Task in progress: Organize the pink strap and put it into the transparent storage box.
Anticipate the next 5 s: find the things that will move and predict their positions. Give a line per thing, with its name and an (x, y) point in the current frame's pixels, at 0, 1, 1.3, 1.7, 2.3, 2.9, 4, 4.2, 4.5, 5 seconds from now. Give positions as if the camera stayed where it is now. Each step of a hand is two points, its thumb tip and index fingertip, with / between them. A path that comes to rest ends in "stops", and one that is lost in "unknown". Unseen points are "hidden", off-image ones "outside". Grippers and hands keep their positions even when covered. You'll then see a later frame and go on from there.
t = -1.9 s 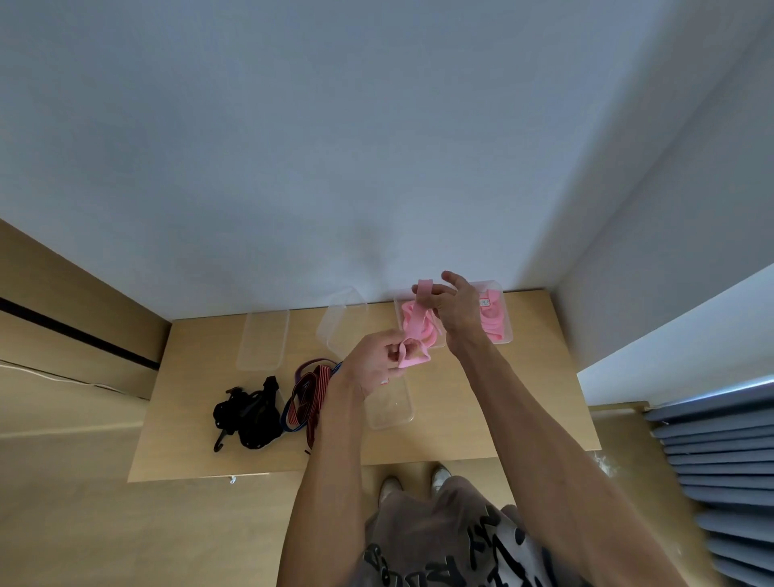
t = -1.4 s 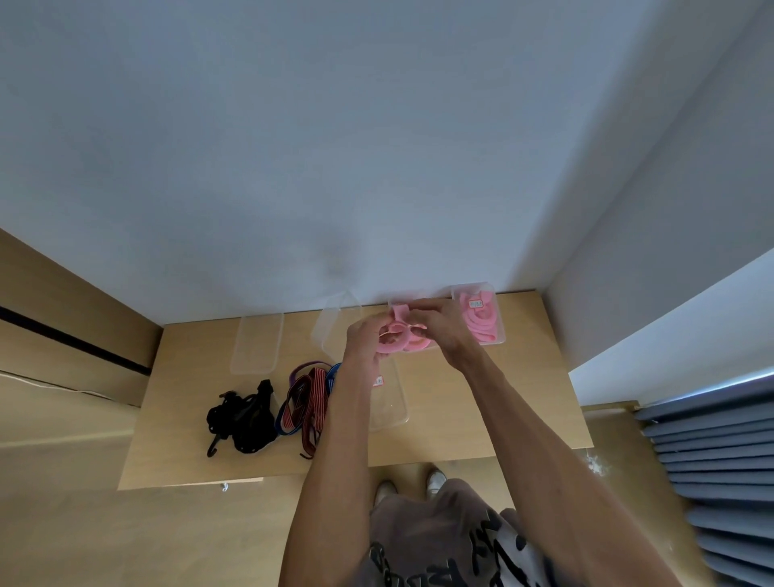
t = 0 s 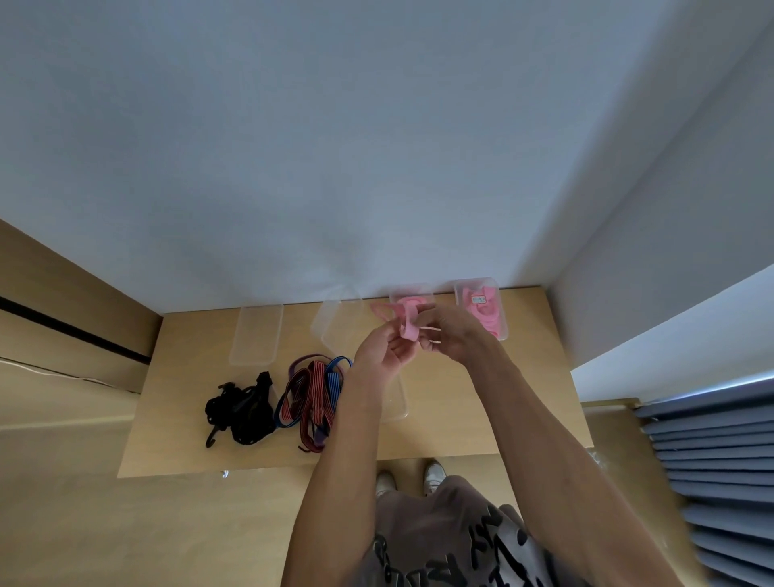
pink strap with ring handles: (409, 323) (401, 328) (400, 330) (391, 336) (413, 323) (409, 322) (406, 317) (403, 317) (401, 314) (400, 323)
left hand: (408, 324)/(415, 329) (395, 343)/(406, 322) (391, 327)/(391, 331) (387, 314)/(393, 329) (408, 353)/(415, 351) (383, 302)/(392, 301) (378, 305)/(388, 308) (379, 295)/(392, 299) (377, 306)/(391, 305) (389, 305)/(397, 307)
right hand: (414, 332)/(408, 314) (407, 329)/(408, 315) (407, 329)/(411, 313) (395, 339)/(397, 326) (420, 308)/(413, 307) (418, 307)/(419, 309) (422, 318)/(411, 306) (417, 319)/(404, 308) (410, 315)/(414, 303) (400, 306)/(408, 301)

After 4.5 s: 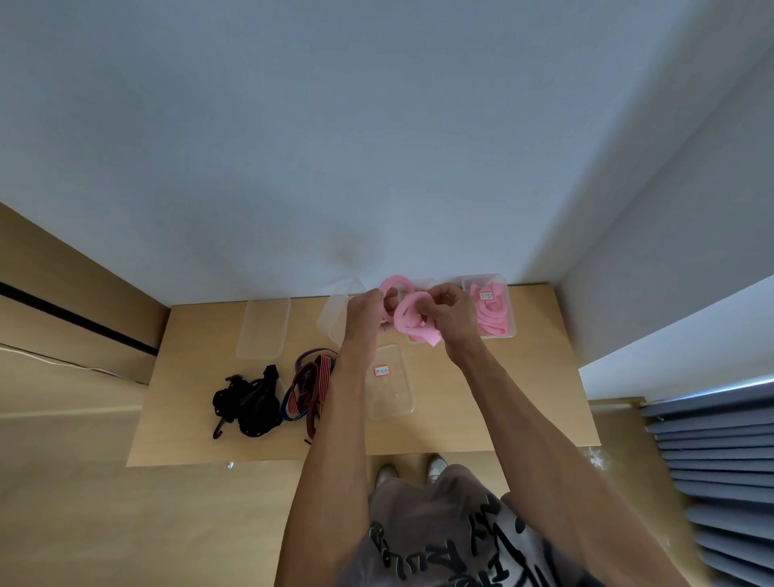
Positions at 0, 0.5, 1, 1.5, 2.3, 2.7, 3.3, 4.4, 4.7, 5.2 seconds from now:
pink strap with ring handles: (410, 310) (409, 319) (406, 316) (417, 291) (424, 309) (403, 317) (426, 321) (410, 295) (405, 287) (414, 294)
left hand: (386, 301)/(400, 301) (398, 300)/(406, 303) (401, 292)/(412, 281) (421, 331)/(427, 328) (418, 320)/(434, 318) (405, 316)/(410, 312) (424, 339)/(435, 346) (407, 299)/(410, 313) (405, 302)/(416, 300) (420, 311)/(420, 312)
right hand: (419, 311)/(423, 299) (409, 301)/(417, 297) (422, 294)/(429, 275) (433, 272)/(424, 269) (437, 273)/(428, 267) (422, 307)/(410, 294) (441, 287)/(435, 276) (426, 299)/(417, 285) (413, 303)/(404, 289) (419, 282)/(426, 279)

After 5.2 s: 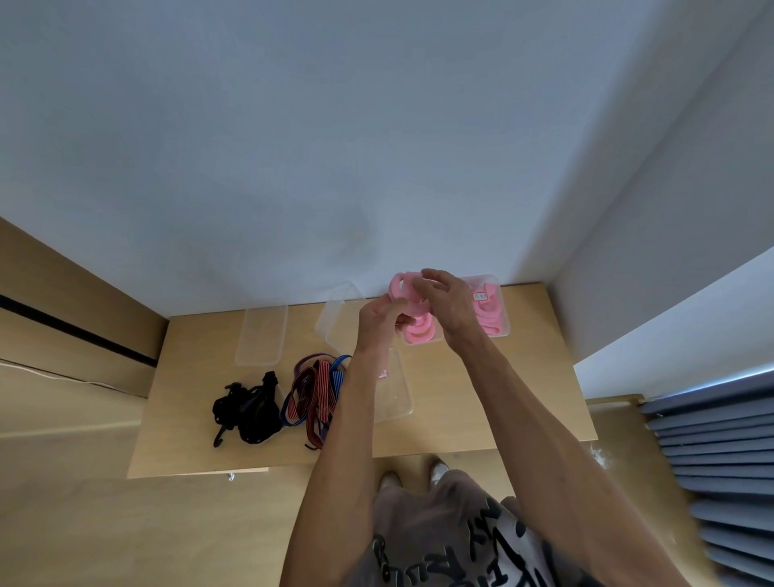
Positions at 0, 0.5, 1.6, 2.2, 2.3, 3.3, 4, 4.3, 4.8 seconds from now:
pink strap with ring handles: (408, 294) (414, 295) (418, 302) (415, 308) (415, 308) (418, 306) (413, 308) stops
left hand: (413, 310)/(414, 311) (416, 313)/(406, 293) (412, 295)/(412, 297) (407, 319)/(405, 318) (409, 317)/(406, 315) (412, 317)/(408, 314) (392, 320)/(394, 319) (388, 359)/(386, 350) (388, 356)/(389, 359)
right hand: (411, 282)/(419, 279) (434, 289)/(432, 284) (430, 291)/(432, 290) (423, 314)/(428, 311) (424, 312)/(428, 315) (436, 331)/(436, 308) (421, 328)/(417, 313) stops

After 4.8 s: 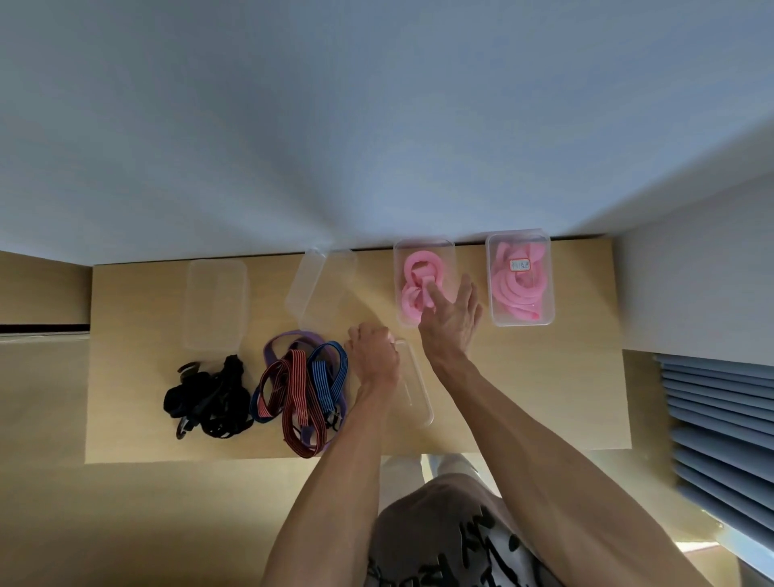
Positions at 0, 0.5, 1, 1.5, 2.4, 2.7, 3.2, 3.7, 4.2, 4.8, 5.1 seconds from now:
transparent lid with label: (402, 382) (402, 384) (422, 389) (421, 374) stops
left hand: (386, 339)/(387, 340) (391, 353)/(386, 339) (393, 355)/(392, 350) (429, 283)/(425, 308) (414, 261)/(422, 274) (410, 262)/(416, 265) (416, 268)/(412, 280) (409, 283)/(406, 282) (410, 281)/(406, 284) (402, 294)/(395, 288) (387, 355)/(381, 347)
right hand: (433, 309)/(428, 287) (447, 321)/(448, 293) (440, 298)/(441, 296) (442, 301)/(435, 296) (445, 273)/(443, 270) (447, 286)/(441, 279) (440, 279)/(443, 281) (439, 303)/(434, 282) (425, 301)/(436, 277) (446, 316)/(449, 299) (443, 375)/(445, 359)

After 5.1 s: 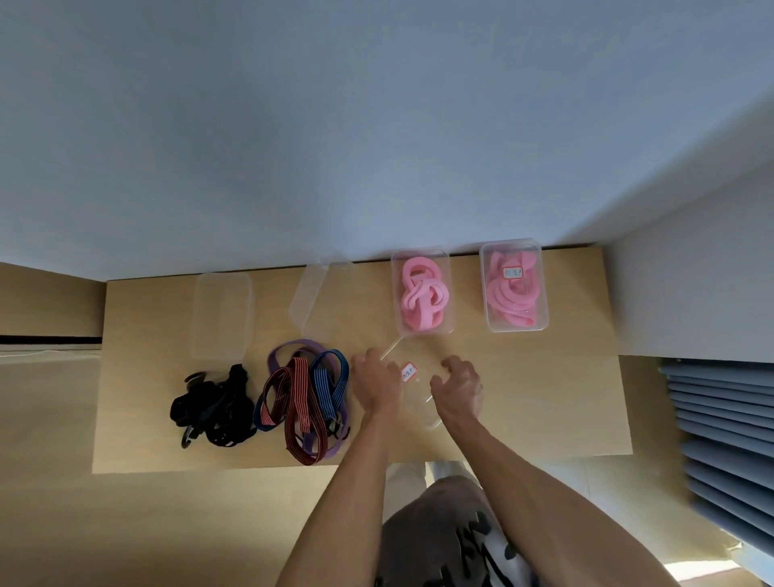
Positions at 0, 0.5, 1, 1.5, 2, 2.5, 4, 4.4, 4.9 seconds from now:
pink strap with ring handles: (423, 293) (423, 293) (423, 293) (423, 293) (423, 293) (423, 293) (419, 317) stops
transparent storage box: (422, 293) (422, 293) (422, 293) (422, 293) (422, 293) (422, 293) (419, 318) stops
transparent lid with label: (418, 381) (424, 408) (424, 416) (438, 336) (422, 298) (421, 292) (419, 315) stops
left hand: (387, 362)/(381, 354) (387, 378)/(390, 374) (390, 393)/(397, 382) (403, 308)/(412, 319) (388, 285)/(395, 284) (391, 280)/(398, 278) (387, 280)/(395, 276) (387, 331)/(389, 325) (391, 349)/(392, 347)
right hand: (441, 380)/(443, 365) (447, 400)/(448, 385) (452, 412)/(449, 406) (480, 329)/(474, 311) (455, 286)/(455, 271) (455, 281)/(447, 277) (448, 278)/(446, 276) (458, 324)/(460, 309) (456, 362)/(447, 347)

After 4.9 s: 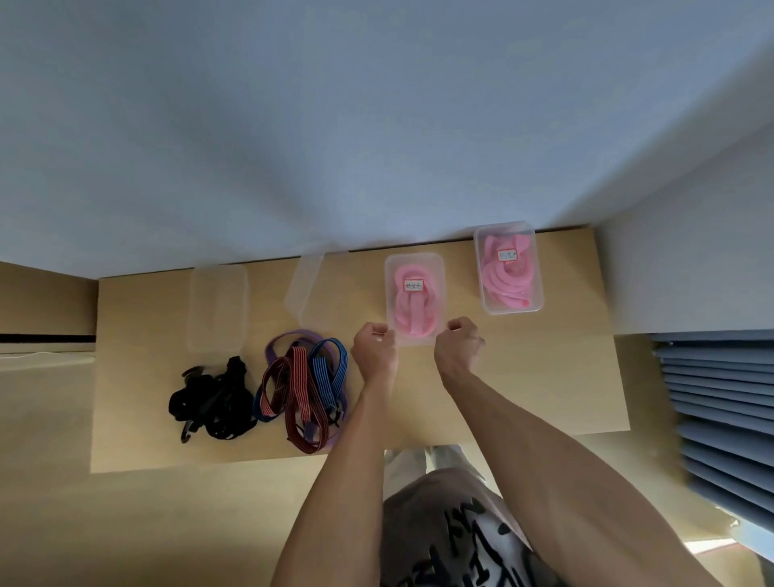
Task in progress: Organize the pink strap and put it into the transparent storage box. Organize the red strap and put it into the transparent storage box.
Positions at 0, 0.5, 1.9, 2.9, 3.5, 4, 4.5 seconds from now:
pink strap with ring handles: (416, 300) (415, 298) (436, 279) (446, 277) stops
transparent storage box: (416, 300) (415, 297) (441, 278) (448, 276) stops
transparent lid with label: (416, 299) (415, 296) (441, 276) (448, 274) stops
transparent storage box: (317, 290) (317, 290) (317, 290) (317, 290) (337, 291) (368, 286) (368, 286)
left hand: (389, 336)/(389, 334) (383, 318)/(391, 319) (416, 269)/(418, 278) (328, 323)/(315, 304) (294, 309)/(296, 319) (322, 319)/(333, 318) (280, 371)/(287, 366)
right hand: (454, 346)/(444, 332) (456, 324)/(449, 309) (448, 297)/(448, 259) (409, 330)/(402, 310) (348, 325)/(362, 316) (379, 332)/(395, 311) (336, 379)/(341, 361)

